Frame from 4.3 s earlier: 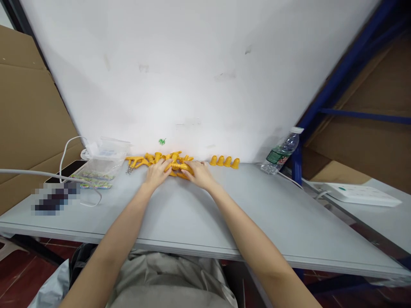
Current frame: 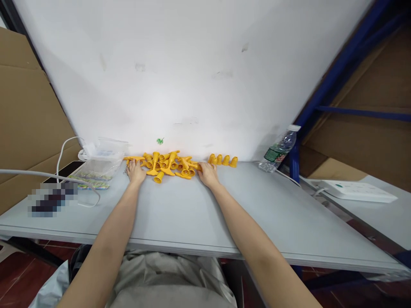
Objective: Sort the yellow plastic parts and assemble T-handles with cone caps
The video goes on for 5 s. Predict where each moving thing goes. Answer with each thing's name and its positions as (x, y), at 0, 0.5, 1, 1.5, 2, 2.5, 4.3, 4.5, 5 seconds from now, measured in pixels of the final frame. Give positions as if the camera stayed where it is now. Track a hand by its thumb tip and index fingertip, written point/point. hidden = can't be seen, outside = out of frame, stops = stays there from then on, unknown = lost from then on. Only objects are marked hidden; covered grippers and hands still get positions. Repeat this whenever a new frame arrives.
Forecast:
yellow T-handle corkscrew: (188, 161) (179, 157) (171, 167) (172, 167) (171, 166) (171, 167) hidden (131, 156) (133, 154)
yellow cone cap: (198, 167) (193, 162) (183, 165) (184, 167) (183, 165) (184, 167) (228, 169) (225, 169) (222, 168)
left hand: (141, 170)/(140, 161) (166, 164)/(167, 153) (170, 168)/(170, 157) (166, 168)/(169, 161) stops
right hand: (199, 170)/(197, 165) (196, 165)/(192, 160) (188, 168)/(180, 163) (183, 168)/(179, 165) (183, 167)/(179, 162) (183, 168)/(179, 162) (224, 169)/(224, 167) (223, 170)/(220, 170) (222, 168)/(218, 170)

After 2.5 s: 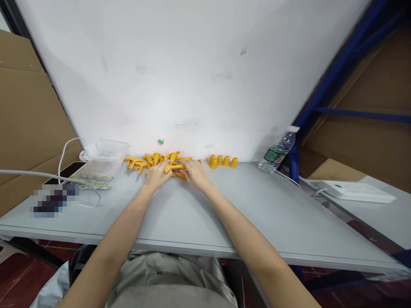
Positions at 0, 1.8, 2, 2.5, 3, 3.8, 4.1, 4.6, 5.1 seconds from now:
yellow T-handle corkscrew: (171, 168) hidden (132, 157) (134, 155) (136, 160) (136, 161) stops
yellow cone cap: (184, 168) (228, 170) (226, 170) (222, 169) (221, 166) stops
yellow T-handle corkscrew: hidden hidden hidden hidden (186, 161) (185, 161) (181, 149) (172, 159) (173, 166)
yellow cone cap: hidden hidden hidden hidden hidden (192, 170) (193, 165) (183, 163) (184, 168)
right hand: (183, 169)/(180, 163) (224, 170)/(225, 167) (223, 171)/(220, 171) (222, 169)/(218, 171) (186, 170)/(187, 165) (188, 170)/(188, 163) (192, 167)/(189, 160) (187, 169)/(179, 164) (182, 171)/(181, 166)

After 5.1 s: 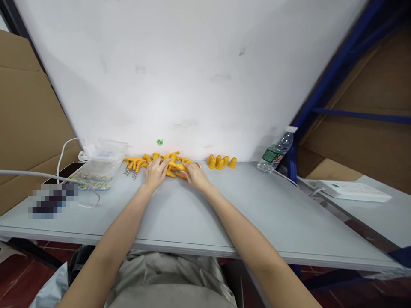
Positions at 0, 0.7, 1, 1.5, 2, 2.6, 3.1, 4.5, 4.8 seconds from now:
yellow T-handle corkscrew: (172, 166) (171, 167) (170, 168) (173, 167) (172, 169) (175, 166) (172, 168) (125, 157) (130, 155)
yellow cone cap: (184, 168) (184, 165) (184, 167) (185, 167) (187, 167) (185, 166) (188, 165) (228, 168) (227, 169)
left hand: (166, 165)/(169, 159) (169, 168)/(171, 163) (169, 172)/(171, 167) (169, 168)/(172, 162) (175, 174)/(175, 169) (170, 168)/(174, 164) (176, 171)/(175, 168) (135, 163)/(133, 156) (134, 165)/(137, 157)
right hand: (181, 171)/(180, 166) (189, 165)/(184, 164) (189, 166)/(184, 165) (185, 168)/(182, 165) (192, 165)/(187, 166) (188, 167)/(182, 164) (193, 164)/(188, 164) (229, 171)/(227, 170) (226, 172)/(223, 169)

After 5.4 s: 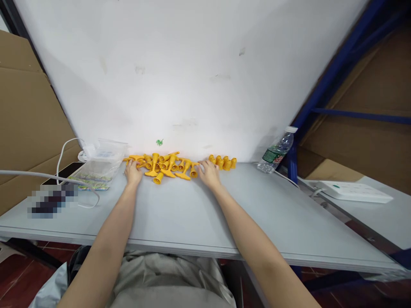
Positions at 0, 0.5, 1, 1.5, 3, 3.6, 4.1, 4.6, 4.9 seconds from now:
yellow T-handle corkscrew: (194, 165) (195, 165) (199, 156) (172, 164) (171, 170) (152, 152) (138, 155) (122, 155) (133, 153)
yellow cone cap: (193, 174) (197, 172) (205, 165) (182, 165) (184, 169) (240, 159) (240, 169) (237, 169) (235, 169)
left hand: (138, 170)/(141, 164) (140, 173)/(143, 164) (155, 166)/(160, 157) (169, 166)/(169, 159) (171, 173)/(172, 167) (157, 154)/(153, 157) (142, 157)/(141, 151) (135, 161)/(129, 151) (137, 165)/(139, 156)
right hand: (198, 166)/(197, 163) (195, 172)/(196, 169) (203, 166)/(203, 162) (184, 169)/(179, 161) (182, 170)/(183, 169) (236, 157)/(240, 155) (236, 169)/(239, 166) (235, 172)/(233, 169) (233, 174)/(231, 170)

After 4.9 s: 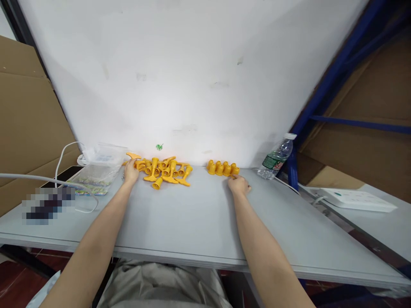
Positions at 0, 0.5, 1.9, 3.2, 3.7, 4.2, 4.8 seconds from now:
yellow T-handle corkscrew: (133, 157) (129, 164) (130, 165) hidden hidden hidden hidden
yellow T-handle corkscrew: (184, 182) (184, 182) (184, 182) (185, 181) (186, 182) (179, 174) (180, 173)
yellow cone cap: (188, 169) (188, 169) (188, 169) (190, 171) (191, 179) (188, 174) (189, 173)
left hand: (136, 169)/(139, 160) (128, 169)/(130, 163) (72, 190)/(55, 186) (185, 185)/(184, 179) (188, 185)/(186, 180) (176, 175)/(177, 170) (177, 175)/(178, 169)
right hand: (232, 179)/(230, 175) (232, 179)/(231, 175) (237, 178)/(233, 175) (193, 182)/(184, 174) (192, 179)/(187, 180) (187, 175)/(182, 172) (190, 173)/(186, 171)

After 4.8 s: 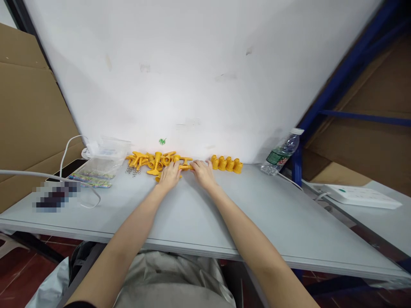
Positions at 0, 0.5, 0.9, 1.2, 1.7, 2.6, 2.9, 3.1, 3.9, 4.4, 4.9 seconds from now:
yellow T-handle corkscrew: (182, 168) (184, 169) (182, 169) (181, 169) (181, 169) (165, 158) (160, 151) (151, 145) (133, 157) (128, 163) (127, 166)
yellow cone cap: (192, 168) (192, 168) (193, 168) (193, 168) (193, 167) (223, 168) (219, 169) (218, 169) stops
left hand: (180, 169)/(181, 164) (181, 171)/(182, 164) (179, 171)/(180, 164) (180, 171)/(179, 164) (178, 171)/(179, 165) (167, 161)/(167, 158) (162, 155)/(162, 151) (159, 153)/(157, 144) (144, 159)/(145, 154) (143, 161)/(146, 158) (149, 162)/(152, 163)
right hand: (193, 168)/(189, 166) (194, 169)/(189, 167) (192, 170)/(189, 165) (194, 168)/(191, 166) (193, 168)/(190, 165) (219, 165)/(222, 170) (213, 168)/(217, 169) (212, 168)/(218, 168) (217, 165)/(221, 167) stops

